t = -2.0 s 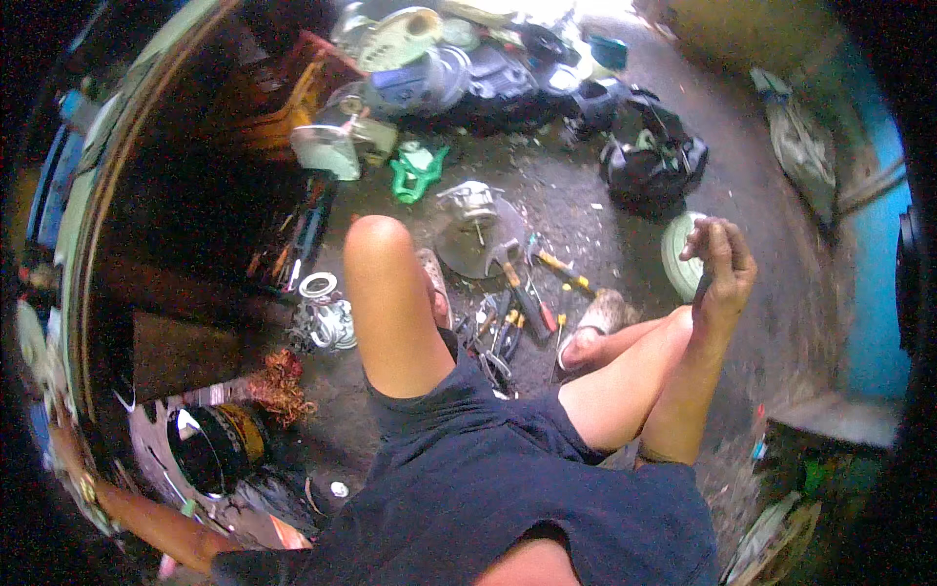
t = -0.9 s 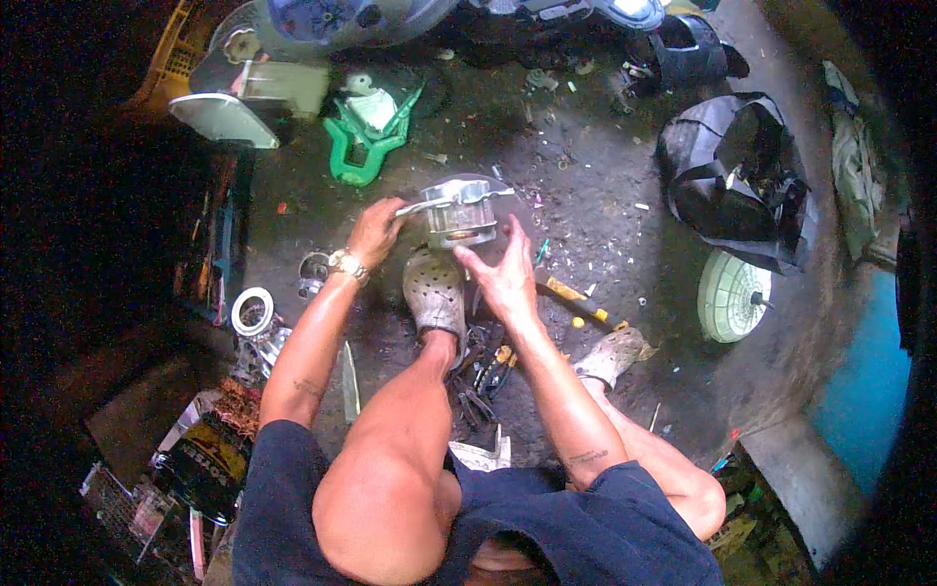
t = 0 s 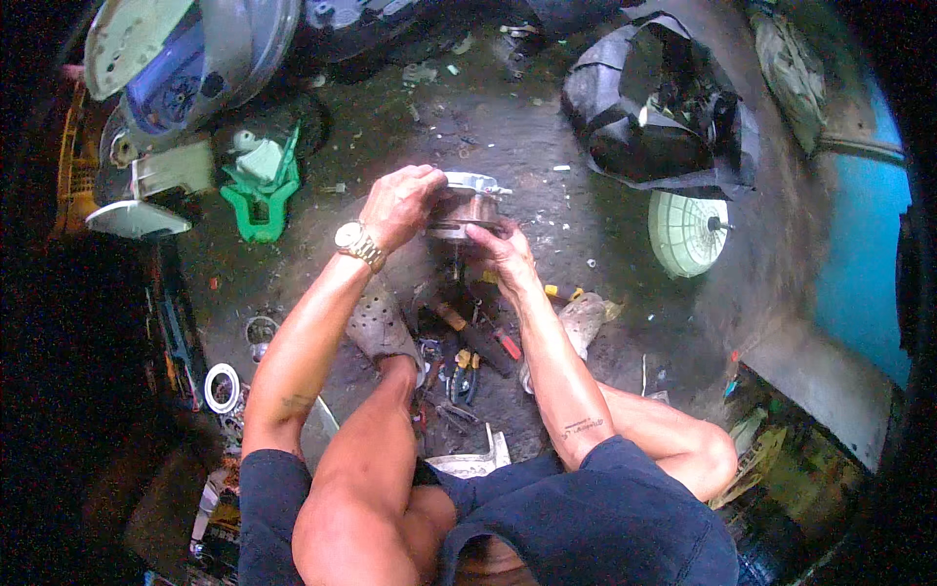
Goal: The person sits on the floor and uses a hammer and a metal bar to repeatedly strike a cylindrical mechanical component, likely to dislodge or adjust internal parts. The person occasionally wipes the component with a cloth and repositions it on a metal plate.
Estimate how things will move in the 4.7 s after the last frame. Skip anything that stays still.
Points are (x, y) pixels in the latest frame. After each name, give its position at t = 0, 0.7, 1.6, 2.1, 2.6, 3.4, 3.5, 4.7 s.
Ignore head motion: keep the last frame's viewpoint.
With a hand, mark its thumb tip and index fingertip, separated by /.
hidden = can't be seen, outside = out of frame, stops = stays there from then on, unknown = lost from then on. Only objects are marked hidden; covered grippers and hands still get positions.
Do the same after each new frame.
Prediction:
silver cylindrical electric motor: (463, 205) (475, 205) (472, 204) (484, 201) (477, 211) (484, 207) stops
claw hammer with black grip: (461, 327) (461, 327) (461, 327) (461, 327) (461, 327) (461, 327) (452, 326) (587, 395)
left hand: (425, 201)/(437, 184) (434, 197)/(429, 180) (361, 406)/(356, 405) (355, 427)/(334, 429) (331, 442)/(315, 438) (314, 406)/(301, 402) stops
right hand: (468, 231)/(484, 213) (474, 228)/(500, 209) (492, 213)/(518, 185) (502, 203)/(524, 180) (495, 215)/(482, 194) (461, 310)/(473, 285) (456, 324)/(467, 297) (560, 394)/(568, 353)

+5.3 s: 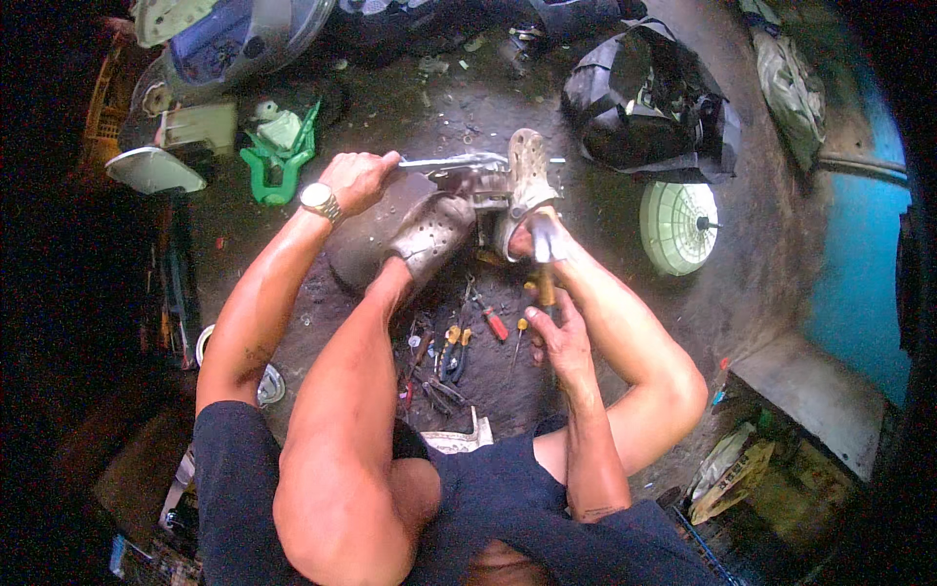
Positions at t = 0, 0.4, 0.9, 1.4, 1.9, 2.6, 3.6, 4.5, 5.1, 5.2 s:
claw hammer with black grip: (546, 290) (524, 229) (557, 275) (529, 200) (811, 186) (558, 244) (552, 256) (654, 169) (568, 238) (569, 246)
long steel knife: (436, 163) (467, 143) (438, 167) (443, 166) (443, 166) (441, 166) (441, 163) (437, 170) (433, 161) (435, 146)
left hand: (382, 175)/(387, 169) (428, 155)/(424, 152) (401, 185)/(392, 178) (398, 183)/(407, 165) (393, 185)/(406, 168) (392, 180)/(401, 169) (389, 175)/(398, 164) (392, 182)/(399, 171) (391, 177)/(394, 165) (397, 170)/(394, 160)
right hand: (529, 308)/(534, 293) (512, 236)/(511, 226) (544, 285)/(542, 269) (517, 215)/(532, 187) (673, 186)/(650, 137) (543, 257)/(542, 243) (534, 272)/(539, 256) (632, 204)/(611, 176) (550, 254)/(553, 262) (552, 264)/(556, 270)

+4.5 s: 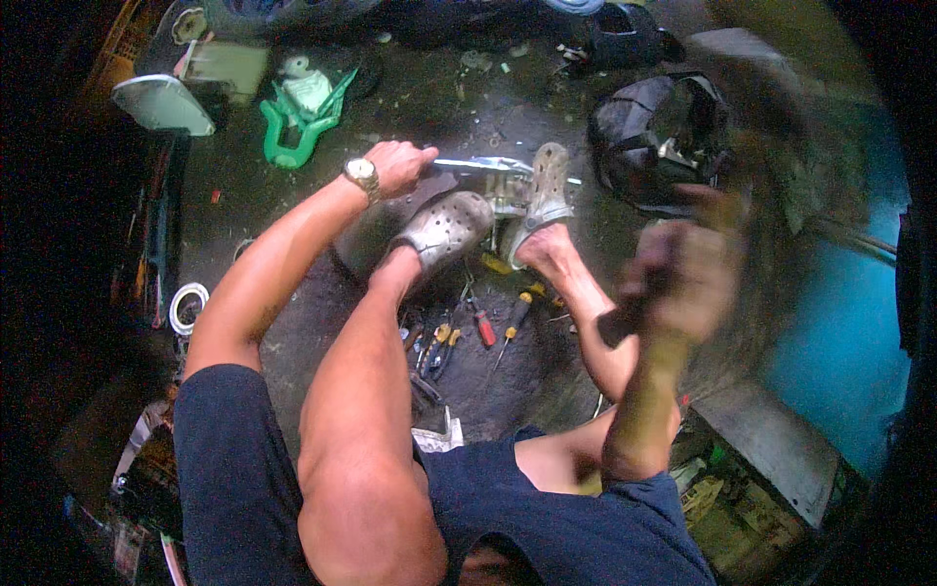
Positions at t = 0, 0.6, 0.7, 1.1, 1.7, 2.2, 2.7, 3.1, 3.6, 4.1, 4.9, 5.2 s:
claw hammer with black grip: (712, 227) (595, 263) (594, 270) (506, 323) (517, 314) (503, 320) (535, 329) (582, 334) (570, 321) (559, 225) (593, 250) (600, 245)
long steel knife: (467, 166) (470, 156) (476, 142) (562, 127) (557, 123) (497, 105) (460, 118) (465, 130) (484, 166) (489, 167) (486, 162) (481, 167)
left hand: (417, 167)/(426, 157) (421, 162)/(426, 150) (430, 156)/(428, 145) (508, 161)/(510, 137) (509, 131)/(515, 126) (497, 148)/(474, 120) (431, 146)/(425, 146) (427, 161)/(418, 157) (438, 172)/(439, 160) (434, 172)/(449, 157) (429, 165)/(437, 155) (428, 167)/(434, 158)
right hand: (680, 250)/(660, 218) (572, 274)/(571, 281) (571, 283)/(570, 289) (489, 337)/(501, 328) (501, 329)/(512, 321) (487, 352)/(498, 335) (507, 375)/(514, 365) (544, 352)/(548, 351) (538, 343)/(542, 336) (547, 258)/(562, 238) (562, 282)/(567, 278) (568, 283)/(573, 259)

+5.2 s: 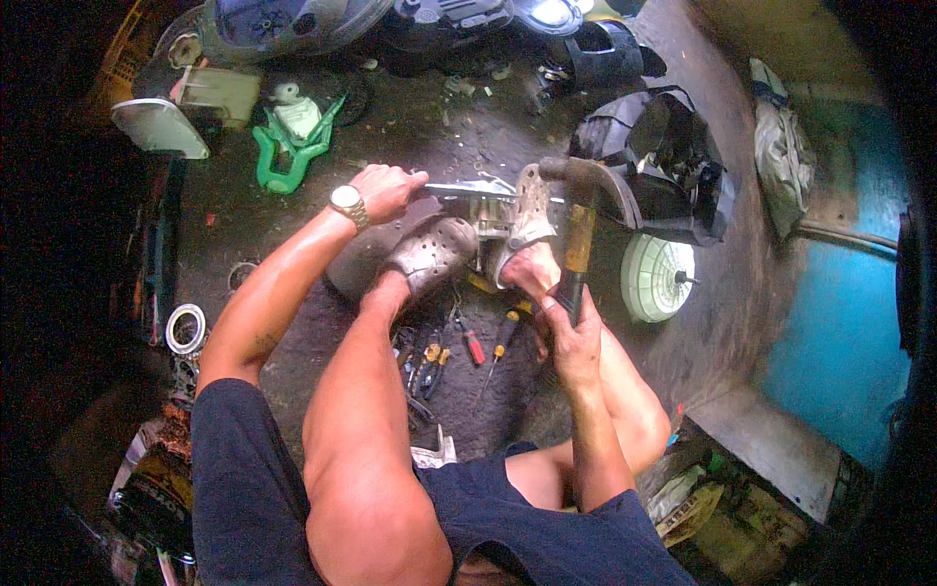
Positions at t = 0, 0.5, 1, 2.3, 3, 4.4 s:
claw hammer with black grip: (575, 261) (607, 216) (566, 264) (531, 274) (492, 331) (463, 359)
long steel knife: (460, 190) (454, 192) (460, 191) (443, 198) (655, 15) (284, 305)
left hand: (409, 193)/(414, 184) (404, 198)/(416, 188) (413, 193)/(418, 188) (399, 204)/(406, 194) (566, 70)/(549, 47) (289, 337)/(296, 345)
right hand: (546, 299)/(551, 277) (583, 265)/(577, 252) (545, 300)/(550, 283) (528, 274)/(514, 285) (473, 344)/(491, 329) (502, 196)/(506, 184)

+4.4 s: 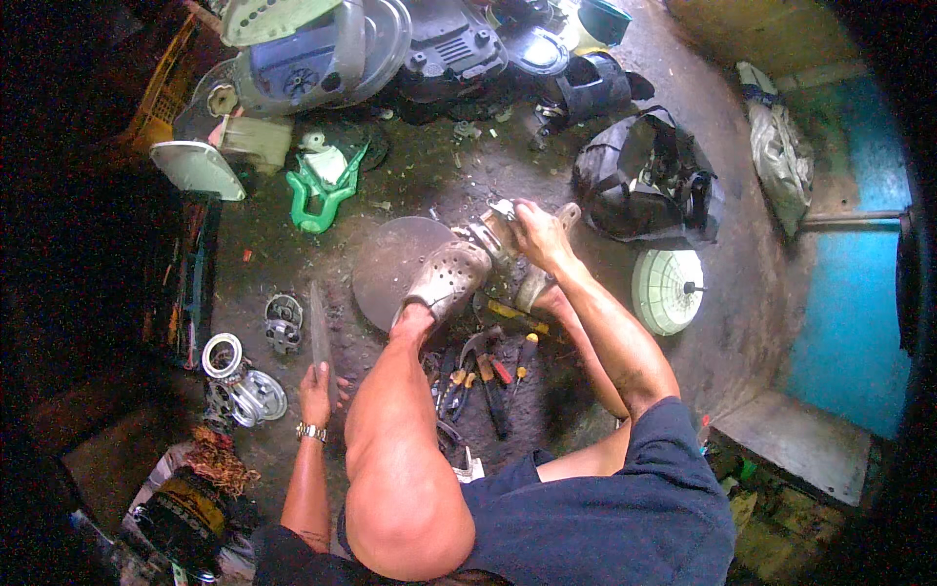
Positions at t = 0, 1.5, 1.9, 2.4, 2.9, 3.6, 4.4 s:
silver cylindrical electric motor: (501, 231) (486, 248) (431, 252) (452, 265) (447, 271) stops
claw hammer with black grip: (489, 381) (489, 381) (489, 381) (491, 366) (491, 370) (514, 284) (653, 331)
left hand: (324, 363)/(330, 371) (354, 343)/(343, 334) (428, 264)/(398, 230) (449, 242)/(434, 220) (426, 236)/(422, 222) (427, 234)/(421, 223) (419, 236)/(415, 219)
right hand: (513, 228)/(516, 217) (502, 244)/(510, 243) (457, 270)/(458, 274) (486, 368)/(499, 361) (481, 383)/(492, 367) (496, 294)/(513, 273) (573, 302)/(571, 291)

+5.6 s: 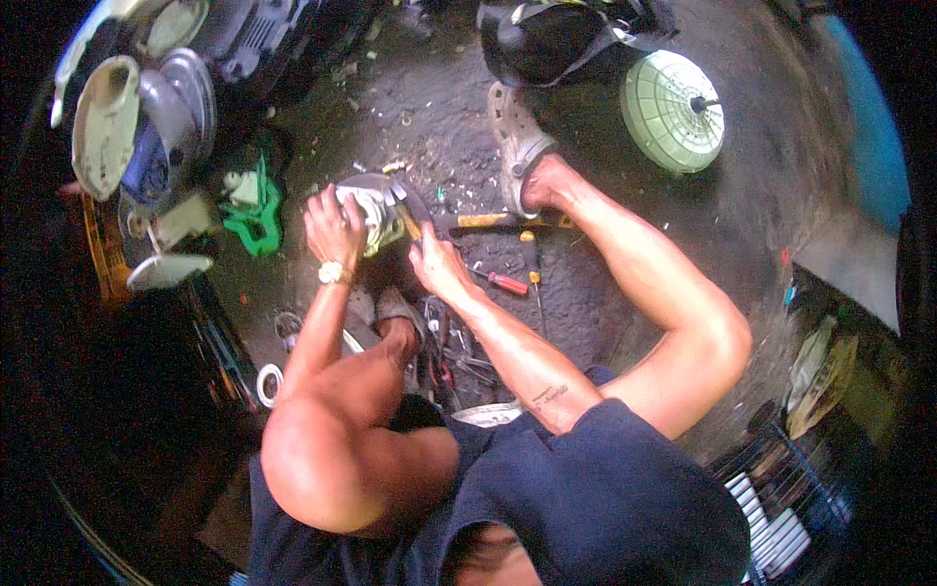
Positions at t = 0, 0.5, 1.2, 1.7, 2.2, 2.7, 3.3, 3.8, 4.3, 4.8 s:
silver cylindrical electric motor: (369, 217) (365, 228) (356, 231) (353, 226) (337, 233) (364, 180) (420, 172) (416, 172) (425, 173) (424, 179)
claw hammer with black grip: (416, 233) (412, 231) (425, 222) (452, 241) (494, 258) stops
left hand: (340, 195)/(327, 184) (335, 206)/(323, 194) (328, 212)/(316, 201) (323, 209)/(316, 194) (294, 224)/(304, 207) (333, 175)/(334, 156) (392, 223)/(362, 168) (412, 207)/(393, 143) (354, 237)/(315, 211) (360, 384)/(336, 371)
right hand: (413, 239)/(424, 218) (408, 236)/(419, 213) (419, 233)/(432, 217) (441, 254)/(456, 237) (424, 255)/(437, 231) (396, 201)/(418, 173) (479, 175)/(463, 164) (467, 148)/(446, 141) (473, 151)/(454, 138) (501, 146)/(509, 131)

